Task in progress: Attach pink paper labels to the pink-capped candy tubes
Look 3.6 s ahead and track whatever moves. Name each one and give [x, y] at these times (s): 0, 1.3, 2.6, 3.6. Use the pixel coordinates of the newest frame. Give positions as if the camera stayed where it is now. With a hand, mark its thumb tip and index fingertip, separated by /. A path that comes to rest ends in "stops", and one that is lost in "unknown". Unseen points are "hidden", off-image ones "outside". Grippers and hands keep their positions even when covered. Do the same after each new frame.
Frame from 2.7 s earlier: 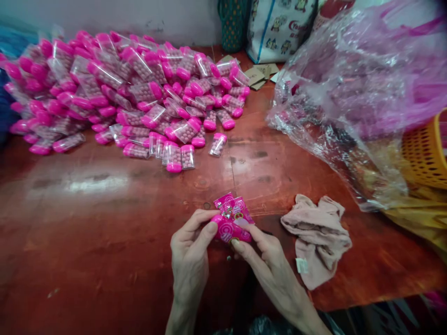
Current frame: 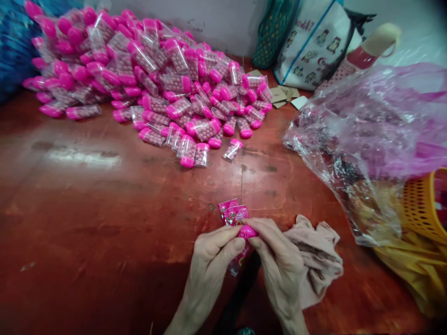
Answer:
pink-capped candy tube with pink label: [242, 248] [237, 265] [237, 272] [227, 264]
left hand: [246, 240]/[258, 230] [217, 256]/[229, 261] [219, 264]/[224, 269] [230, 251]/[240, 250]
right hand: [252, 238]/[246, 226] [237, 246]/[233, 242] [234, 252]/[231, 247] [231, 251]/[227, 243]

